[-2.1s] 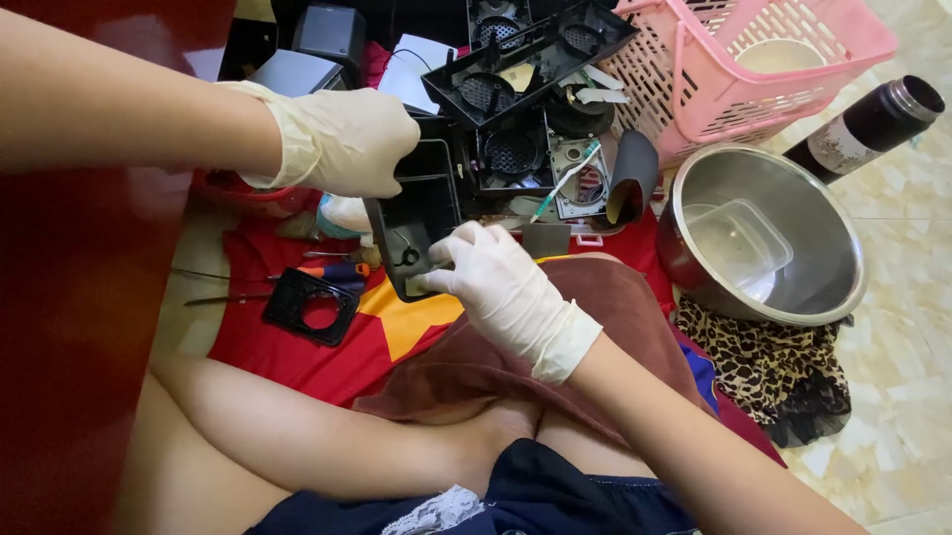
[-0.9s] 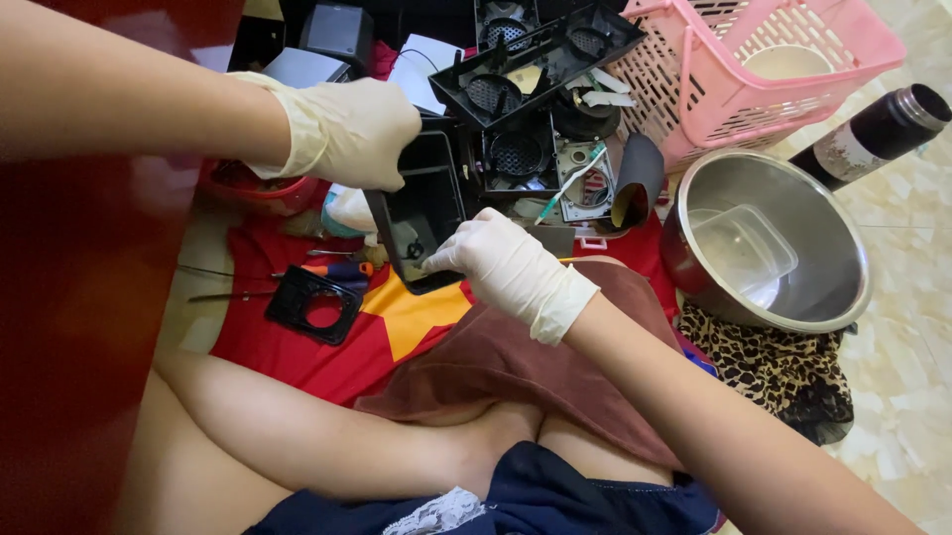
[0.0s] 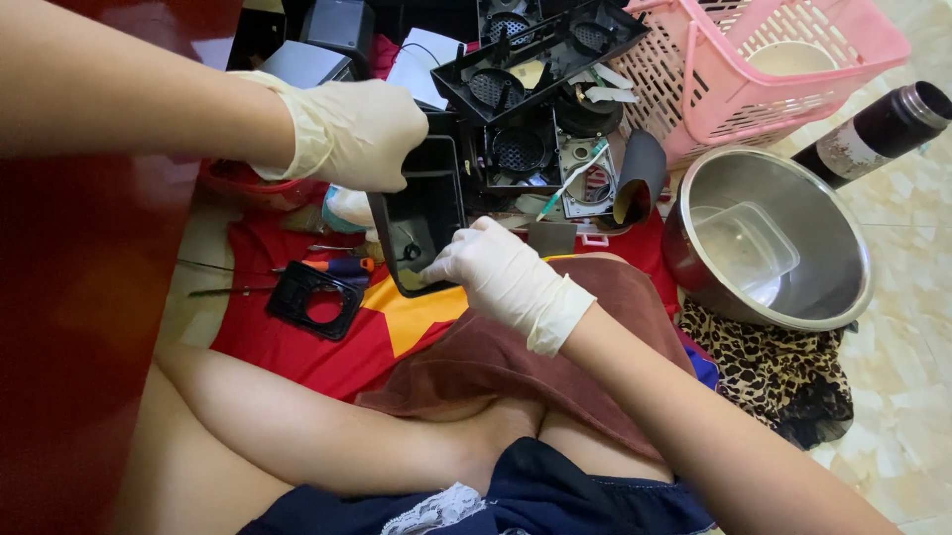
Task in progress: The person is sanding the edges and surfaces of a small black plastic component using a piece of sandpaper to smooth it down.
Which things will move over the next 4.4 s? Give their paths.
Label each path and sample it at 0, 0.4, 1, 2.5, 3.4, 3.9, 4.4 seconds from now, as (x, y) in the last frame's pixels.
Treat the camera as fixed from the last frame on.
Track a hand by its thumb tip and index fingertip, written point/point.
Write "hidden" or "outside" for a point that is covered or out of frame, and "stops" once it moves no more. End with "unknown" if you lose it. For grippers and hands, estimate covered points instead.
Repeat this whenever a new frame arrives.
small black plastic speaker housing: (419, 213) (420, 216) (423, 196) (426, 333) (405, 330) (393, 309) (397, 313)
small scrap of sandpaper: (412, 279) (412, 281) (419, 267) (427, 350) hidden hidden hidden
left hand: (391, 176)/(380, 158) (396, 179)/(387, 157) (387, 158)/(377, 141) (402, 331)/(386, 315) (398, 338)/(376, 307) (387, 308)/(367, 286) (380, 320)/(365, 292)
right hand: (457, 282)/(427, 278) (458, 283)/(426, 281) (471, 274)/(435, 266) (466, 355)/(445, 358) (427, 370)/(423, 376) (424, 348)/(427, 351) (423, 358)/(435, 358)

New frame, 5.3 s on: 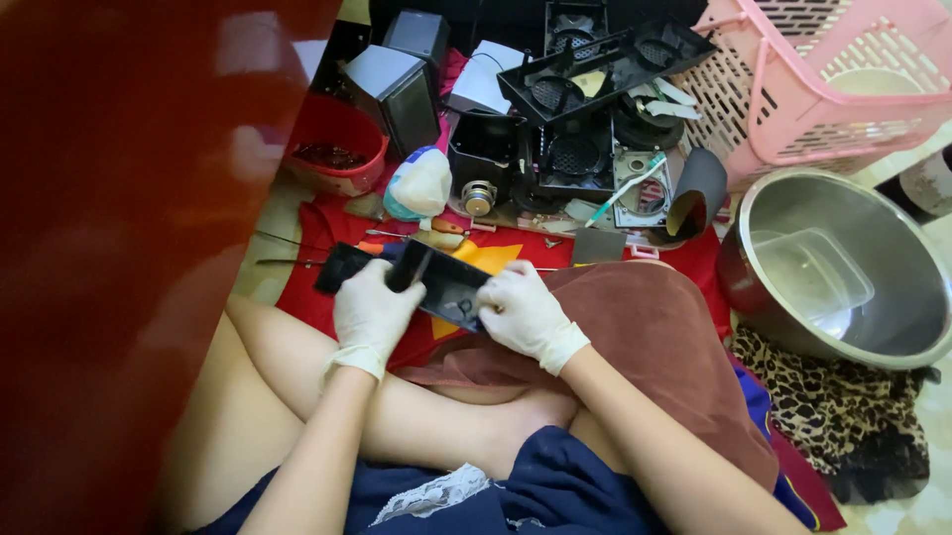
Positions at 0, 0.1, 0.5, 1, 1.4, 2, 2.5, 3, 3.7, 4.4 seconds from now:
right hand: (481, 307)/(483, 311) (480, 309)/(483, 313) (482, 315)/(486, 319) (485, 302)/(475, 304) (481, 321)/(481, 326) (476, 328)/(476, 330) (464, 340)/(469, 340) (470, 329)/(468, 327) (469, 334)/(471, 335) (469, 333)/(474, 338)

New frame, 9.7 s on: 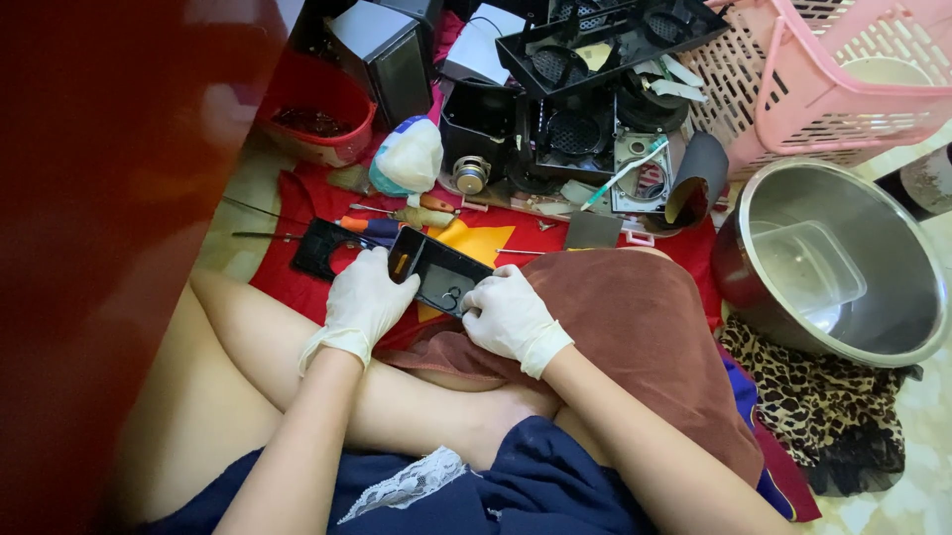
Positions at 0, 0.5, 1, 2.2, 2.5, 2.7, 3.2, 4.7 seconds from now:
right hand: (469, 314)/(467, 315) (470, 314)/(468, 315) (468, 316)/(463, 318) (471, 311)/(469, 315) (472, 309)/(470, 314) (468, 311)/(466, 314) (472, 308)/(468, 312) (464, 319)/(443, 306)

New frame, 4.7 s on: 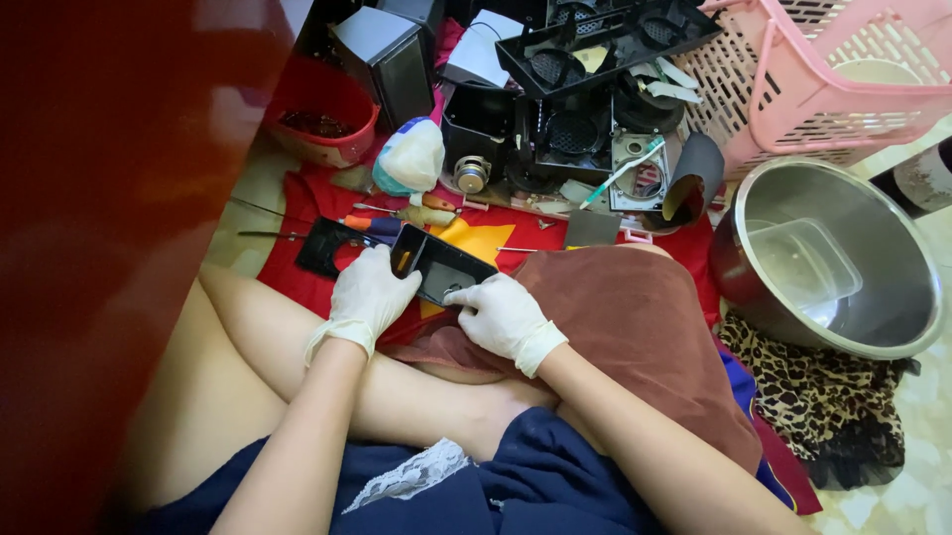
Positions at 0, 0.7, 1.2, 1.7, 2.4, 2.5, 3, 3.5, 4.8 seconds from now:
right hand: (464, 312)/(444, 300) (461, 313)/(443, 302) (464, 313)/(446, 302) (463, 313)/(445, 301) (470, 309)/(462, 310) (467, 311)/(457, 311) (465, 308)/(461, 311) (467, 299)/(460, 300) (449, 311)/(429, 295)

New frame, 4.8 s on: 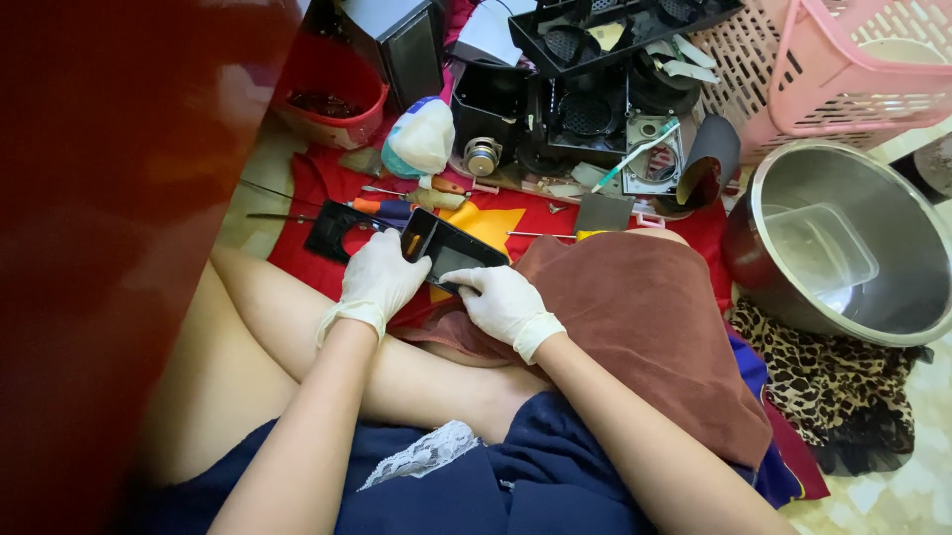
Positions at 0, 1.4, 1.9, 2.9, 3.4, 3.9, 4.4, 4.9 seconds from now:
left hand: (432, 260)/(402, 256) (430, 260)/(403, 255) (430, 258)/(403, 253) (427, 258)/(402, 253) (430, 258)/(403, 254) (428, 260)/(403, 253) (431, 258)/(403, 253) (428, 260)/(389, 207)
right hand: (461, 291)/(440, 276) (467, 292)/(456, 273) (465, 294)/(452, 276) (463, 289)/(440, 274) (468, 289)/(455, 270) (464, 294)/(452, 275) (469, 284)/(457, 262) (469, 276)/(458, 257)

